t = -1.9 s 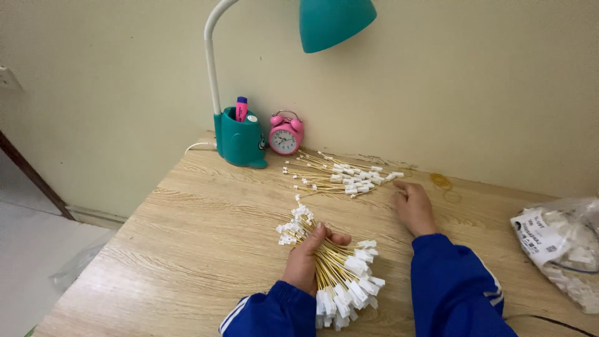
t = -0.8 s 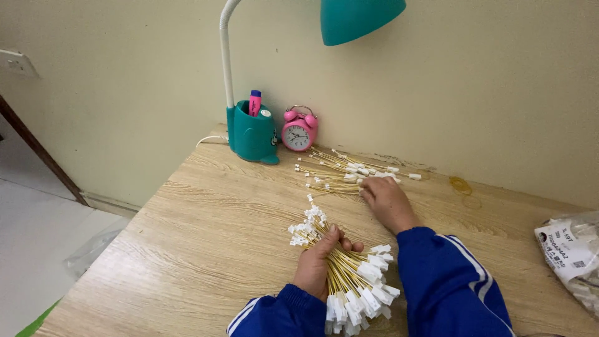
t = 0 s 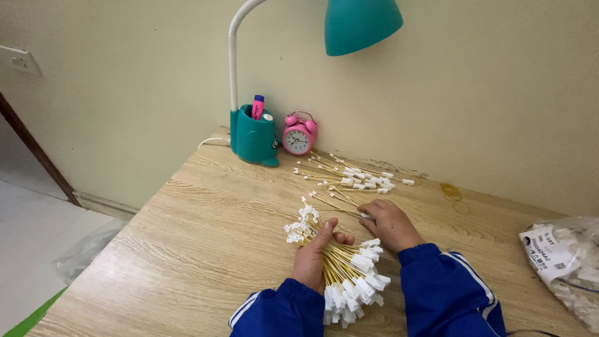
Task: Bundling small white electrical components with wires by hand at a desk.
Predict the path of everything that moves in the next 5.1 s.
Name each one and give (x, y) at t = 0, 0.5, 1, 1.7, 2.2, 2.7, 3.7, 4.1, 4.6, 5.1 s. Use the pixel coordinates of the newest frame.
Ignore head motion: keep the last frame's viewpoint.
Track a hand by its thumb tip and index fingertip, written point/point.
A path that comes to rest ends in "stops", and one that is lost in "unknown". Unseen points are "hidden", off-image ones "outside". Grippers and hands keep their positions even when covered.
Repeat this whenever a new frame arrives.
yellow wire with white connectors: (339, 208) (345, 212) (341, 220) (353, 239) hidden hidden hidden hidden hidden hidden
yellow wire with white connectors: hidden hidden hidden (366, 206) (366, 206) (365, 206) (349, 225) (353, 239) hidden hidden
left hand: (329, 224)/(336, 221) (331, 221)/(334, 224) (330, 222)/(334, 223) (339, 228)/(345, 222) (332, 226)/(346, 238) (334, 228)/(340, 241) (333, 226)/(336, 237) (333, 227)/(341, 223) (333, 227)/(343, 240) (332, 227)/(338, 243)
right hand: (361, 220)/(359, 209) (366, 224)/(363, 215) (363, 232)/(360, 223) (375, 256)/(363, 249) (393, 216)/(391, 205) (391, 222)/(391, 216) (376, 240)/(376, 239) (384, 255)/(378, 255) (393, 208)/(389, 202) (388, 220)/(381, 216)

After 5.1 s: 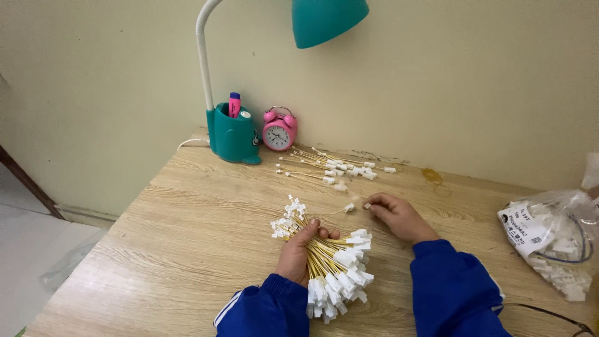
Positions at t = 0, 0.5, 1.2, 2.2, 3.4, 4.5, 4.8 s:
yellow wire with white connectors: (344, 195) (342, 190) (315, 193) (331, 223) hidden hidden hidden
left hand: (316, 220)/(322, 235) (317, 220)/(324, 235) (313, 218)/(317, 231) (313, 220)/(320, 214) (305, 215)/(313, 232) (305, 216)/(323, 217) (301, 214)/(303, 220)
right hand: (371, 208)/(364, 205) (353, 201)/(348, 193) (341, 190)/(334, 185) (361, 228)/(350, 219) (336, 191)/(338, 193) (344, 194)/(337, 190) (328, 177)/(323, 166)

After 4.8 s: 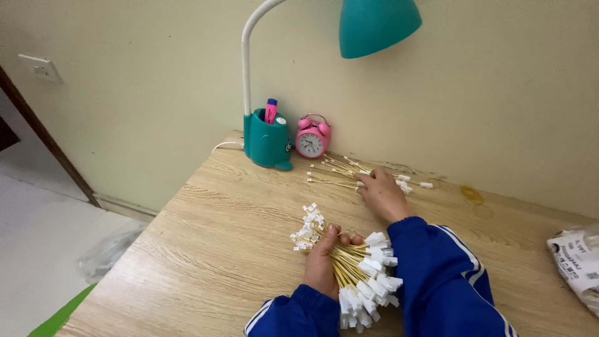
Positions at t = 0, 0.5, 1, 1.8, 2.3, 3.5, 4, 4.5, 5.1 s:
bundle of yellow wires with white connectors: (347, 264) (342, 262) (347, 262) (347, 262) (344, 268) (348, 278) (349, 276) stops
yellow wire with white connectors: (335, 184) (338, 196) (344, 235) hidden hidden hidden hidden hidden hidden
yellow wire with white connectors: hidden hidden hidden hidden (351, 197) (358, 206) (358, 206) (354, 205) (365, 218)
left hand: (334, 226)/(337, 232) (330, 224)/(333, 227) (336, 225)/(338, 223) (336, 226)/(339, 234) (337, 228)/(341, 242) (341, 238)/(351, 241) (346, 238)/(354, 242) (349, 235)/(356, 242) (346, 234)/(355, 230)
right hand: (361, 188)/(355, 176) (361, 201)/(362, 197) (382, 241)/(373, 238) (371, 179)/(372, 166) (390, 217)/(388, 206) (388, 229)/(390, 220) (400, 212)/(402, 208) (381, 217)/(381, 210) (393, 241)/(390, 232)

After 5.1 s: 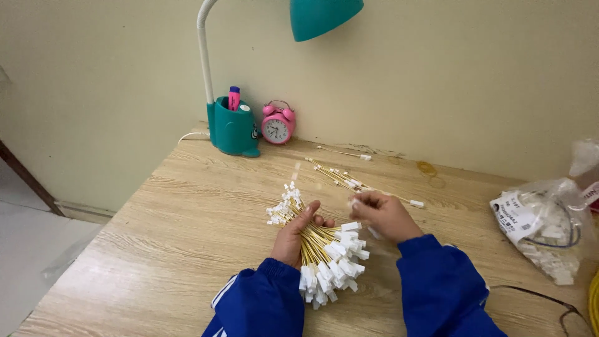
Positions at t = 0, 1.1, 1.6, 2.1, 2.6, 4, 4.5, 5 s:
yellow wire with white connectors: (326, 190) (337, 217) hidden hidden hidden hidden hidden hidden
yellow wire with white connectors: hidden hidden (371, 249) (369, 249) (391, 186) hidden hidden hidden
left hand: (310, 208)/(320, 205) (310, 211)/(313, 213) (310, 211)/(314, 211) (308, 211)/(309, 212) (316, 214)/(318, 212) (319, 216)/(329, 205) (318, 215)/(331, 211) (315, 213)/(316, 221)
right hand: (353, 209)/(350, 203) (363, 222)/(359, 218) (369, 218)/(365, 214) (380, 257)/(378, 249) (410, 219)/(405, 207) (364, 239)/(359, 229) (365, 242)/(353, 232) (362, 194)/(362, 188)

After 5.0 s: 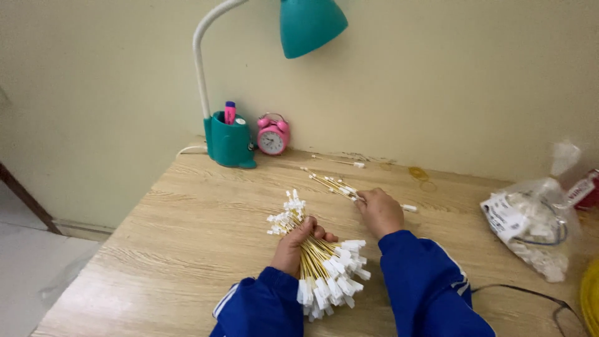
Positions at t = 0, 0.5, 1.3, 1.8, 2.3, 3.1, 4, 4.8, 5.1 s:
yellow wire with white connectors: hidden (355, 180) (351, 207) (330, 232) (334, 236) hidden hidden hidden hidden
yellow wire with white connectors: hidden hidden (384, 199) (384, 199) (384, 199) (392, 188) hidden hidden hidden
yellow wire with white connectors: hidden hidden hidden hidden hidden hidden (358, 193) (334, 231) hidden
left hand: (310, 221)/(312, 229) (312, 219)/(314, 230) (315, 223)/(315, 223) (320, 227)/(325, 212) (316, 223)/(323, 217) (310, 218)/(319, 226) (313, 220)/(322, 225) stops
right hand: (357, 201)/(356, 195) (376, 197)/(377, 196) (373, 221)/(375, 214) (351, 243)/(349, 234) (350, 245)/(348, 240) (414, 202)/(416, 199) (380, 204)/(378, 197) (352, 233)/(346, 234) (367, 199)/(367, 193)

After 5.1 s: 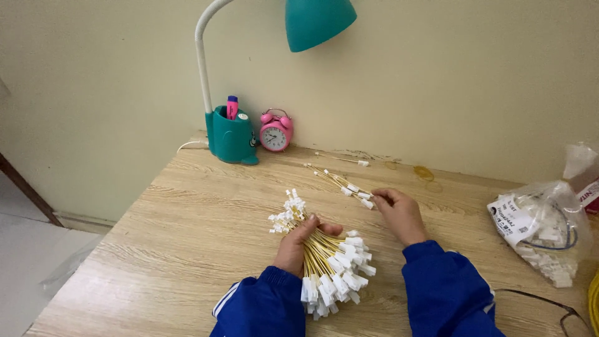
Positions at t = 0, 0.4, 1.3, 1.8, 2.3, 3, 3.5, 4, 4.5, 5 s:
yellow wire with white connectors: hidden (326, 177) (330, 173) (338, 169) (373, 163) (339, 203) (336, 230) hidden hidden hidden
yellow wire with white connectors: hidden hidden hidden hidden hidden hidden (339, 195) (339, 193) (346, 187) (369, 196)
right hand: (371, 198)/(371, 192) (343, 194)/(348, 196) (352, 188)/(353, 185) (359, 187)/(362, 187) (394, 192)/(399, 188) (366, 230)/(369, 219) (363, 243)/(362, 229) (371, 213)/(372, 205) (370, 200)/(372, 197) (391, 211)/(395, 203)

